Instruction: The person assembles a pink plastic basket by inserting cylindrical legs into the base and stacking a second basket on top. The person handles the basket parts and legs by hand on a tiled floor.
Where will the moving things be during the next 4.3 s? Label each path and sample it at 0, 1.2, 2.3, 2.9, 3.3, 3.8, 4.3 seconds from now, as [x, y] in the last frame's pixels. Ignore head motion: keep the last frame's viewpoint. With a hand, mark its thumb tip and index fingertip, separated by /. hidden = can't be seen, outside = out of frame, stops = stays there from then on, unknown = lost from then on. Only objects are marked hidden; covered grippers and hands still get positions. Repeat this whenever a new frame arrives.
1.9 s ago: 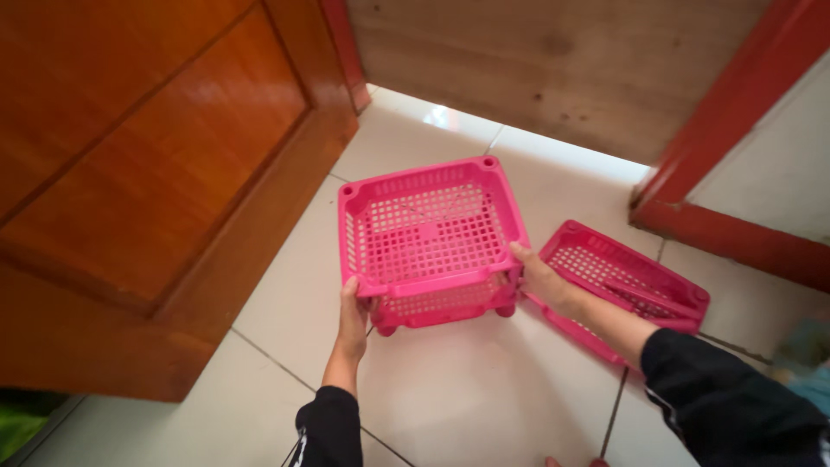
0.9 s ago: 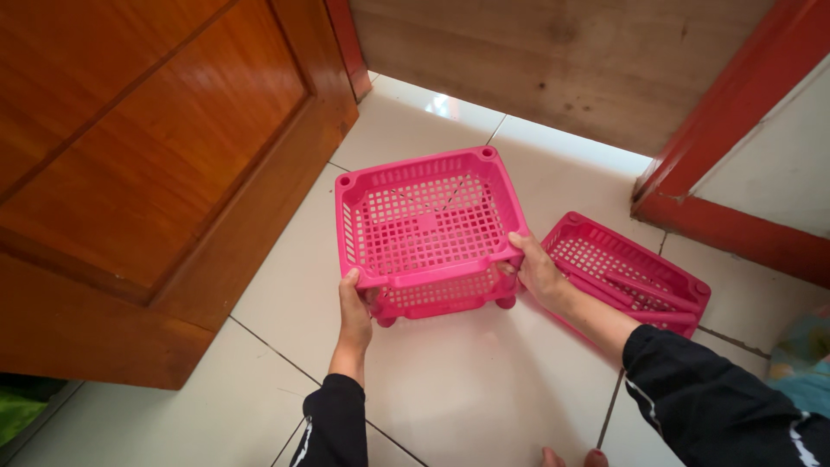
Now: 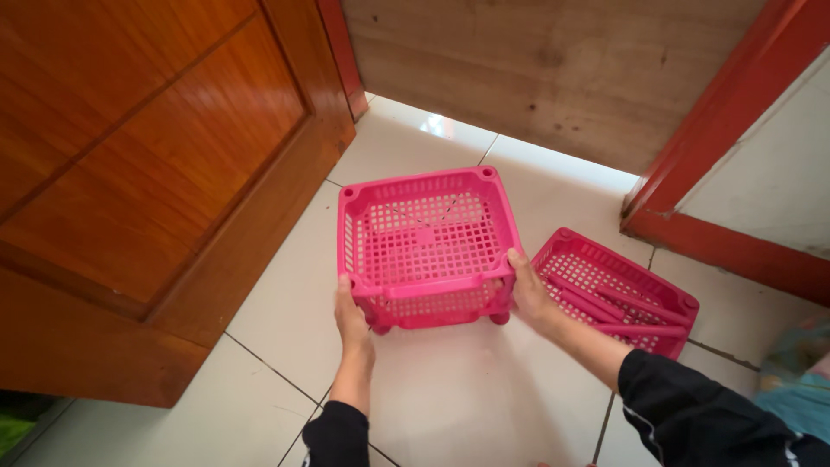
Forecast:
left hand: [340, 281]/[357, 275] [471, 278]/[484, 246] [479, 281]/[487, 260] [492, 301]/[484, 265] [436, 297]/[420, 291] [466, 257]/[455, 231] [471, 270]/[500, 235]
right hand: [512, 250]/[497, 269] [484, 286]/[474, 268] [493, 248]/[475, 279] [495, 255]/[476, 272] [467, 291]/[440, 303] [495, 252]/[496, 239] [507, 247]/[498, 239]

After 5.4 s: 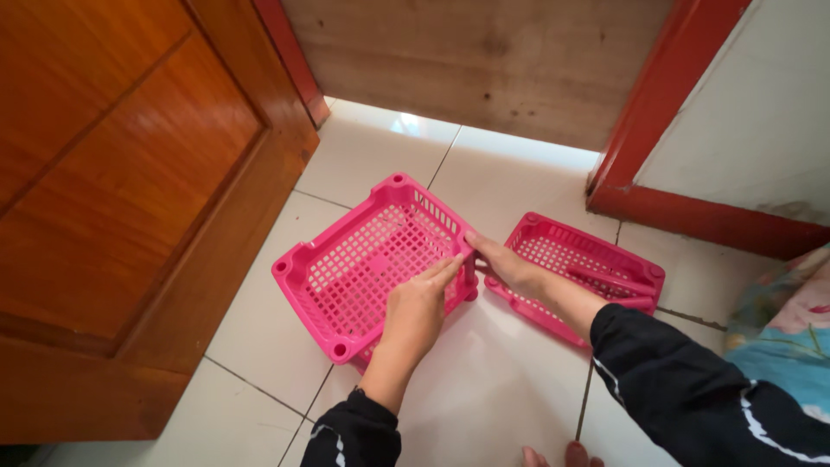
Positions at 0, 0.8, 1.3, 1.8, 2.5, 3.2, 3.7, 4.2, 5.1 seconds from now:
pink two-tier plastic basket rack: [379, 267] [344, 263] [340, 266] [359, 304] [369, 261] [387, 256] stops
pink cylindrical leg: [612, 280] [612, 280] [612, 280] [612, 280] [612, 280] [594, 283] [519, 182] [495, 177] [483, 203]
left hand: [437, 289]/[461, 254] [413, 224]/[408, 199] [400, 218]/[397, 191] [355, 225]/[338, 206] [294, 238]/[260, 213] [318, 274]/[284, 249] [323, 268]/[286, 242] stops
right hand: [472, 234]/[453, 248] [405, 359]/[401, 307] [395, 343]/[399, 298] [426, 282]/[424, 272] [443, 284]/[416, 265] [595, 285]/[598, 280] [524, 182]/[520, 179] [495, 192]/[491, 178] [487, 198]/[486, 187]

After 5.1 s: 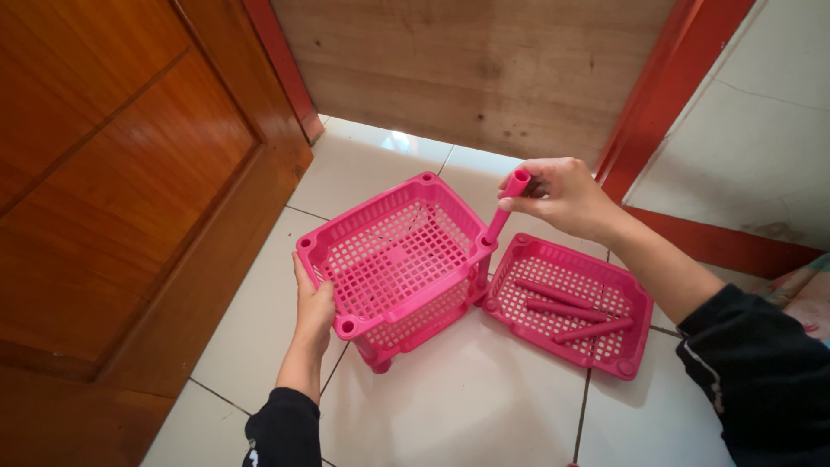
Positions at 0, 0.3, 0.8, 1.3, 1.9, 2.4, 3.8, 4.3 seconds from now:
pink cylindrical leg: [506, 208] [502, 211] [495, 212] [495, 214] [486, 233] stops
pink cylindrical leg: [568, 310] [568, 310] [568, 310] [568, 310] [563, 316] [372, 293] [317, 323] [317, 323]
left hand: [329, 279]/[296, 248] [332, 278]/[296, 249] [331, 273]/[298, 245] [331, 279]/[301, 245] [330, 277]/[298, 249] [330, 285]/[299, 248] [340, 265]/[307, 244] [337, 279]/[307, 243]
right hand: [505, 204]/[503, 195] [497, 210]/[499, 198] [487, 212]/[500, 203] [495, 226]/[506, 212] [550, 317]/[547, 309] [372, 294]/[368, 283] [386, 334]/[387, 318] [594, 343]/[579, 332]

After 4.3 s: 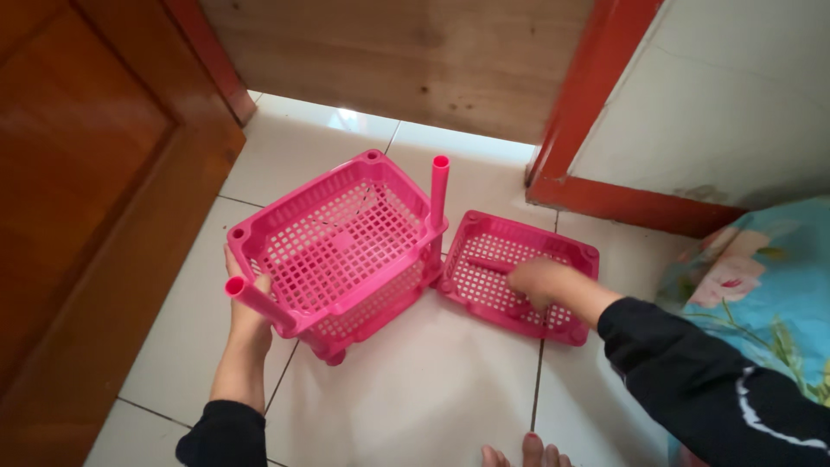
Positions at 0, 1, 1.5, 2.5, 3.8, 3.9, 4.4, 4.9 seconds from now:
pink two-tier plastic basket rack: [341, 250] [342, 262] [344, 266] stops
pink cylindrical leg: [532, 302] [430, 136] [386, 139] [383, 141] [390, 149] stops
pink cylindrical leg: [499, 267] [499, 267] [499, 267] [499, 267] [180, 121] [164, 163] [188, 203] [197, 204]
left hand: [272, 266]/[235, 229] [258, 272]/[232, 230] [260, 284]/[234, 236] [261, 280]/[237, 230] [264, 257]/[238, 229] [276, 263]/[244, 233] [281, 271]/[233, 233] [283, 272]/[235, 233]
right hand: [542, 306]/[527, 297] [432, 137]/[437, 117] [392, 136]/[404, 120] [385, 145]/[399, 130] [240, 119]/[235, 99] [213, 155]/[209, 135] [214, 189]/[221, 176] [221, 194]/[227, 181]

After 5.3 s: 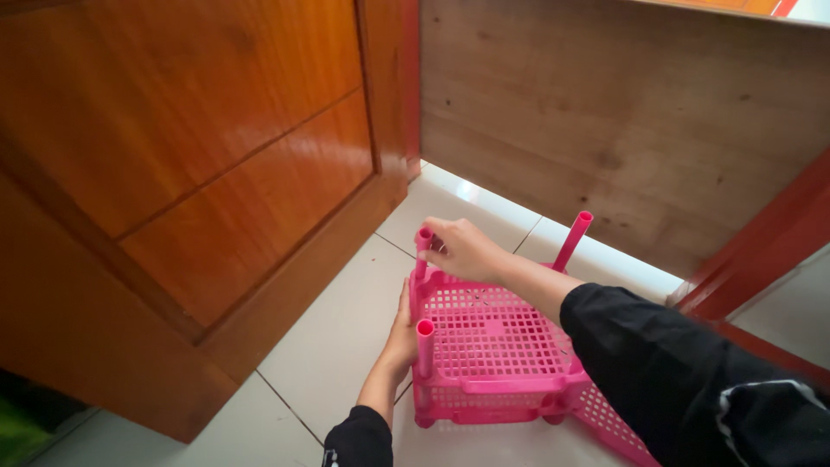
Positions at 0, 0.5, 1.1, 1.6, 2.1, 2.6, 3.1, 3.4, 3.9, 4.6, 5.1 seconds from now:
pink two-tier plastic basket rack: [493, 336] [496, 333] [494, 331] [488, 332] [490, 334] [547, 351] [587, 347] [577, 347] [549, 396] stops
pink plastic basket tray: [612, 425] [612, 425] [612, 425] [612, 425] [612, 425] [612, 425] [638, 415] [636, 399] [728, 201] [549, 195] [506, 258]
left hand: [443, 315]/[414, 270] [445, 318]/[409, 271] [445, 317]/[407, 272] [443, 319]/[407, 273] [445, 320]/[412, 275] [432, 313]/[422, 278] [418, 331]/[414, 280] [415, 328]/[407, 283] [386, 301]/[360, 274] [386, 237]/[406, 223] [388, 285]/[406, 277]
right hand: [422, 254]/[425, 239] [419, 244]/[428, 236] [412, 245]/[429, 236] [424, 245]/[426, 241] [418, 248]/[424, 246] [637, 235]/[636, 237] [711, 426]/[755, 395] [717, 413]/[716, 411] outside [649, 128]/[635, 133] [637, 231]/[621, 221]

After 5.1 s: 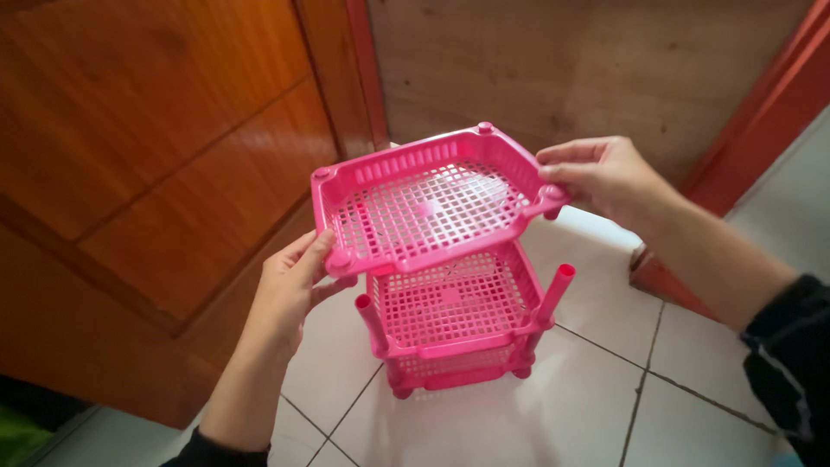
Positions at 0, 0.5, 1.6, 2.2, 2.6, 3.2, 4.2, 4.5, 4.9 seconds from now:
pink plastic basket tray: [432, 205] [458, 231] [448, 233] [449, 227] [450, 230] [453, 234] [458, 227] stops
left hand: [328, 236]/[349, 231] [351, 256]/[364, 241] [338, 270]/[366, 267] [346, 276]/[360, 249] [348, 280]/[367, 257] [346, 279]/[387, 296] [352, 275]/[382, 288] stops
right hand: [550, 172]/[542, 165] [571, 219]/[565, 202] [571, 221]/[567, 206] [574, 218]/[572, 203] [571, 219]/[569, 205] [571, 218]/[568, 205] [593, 249]/[549, 249] [583, 242]/[556, 256] [584, 237]/[566, 248]

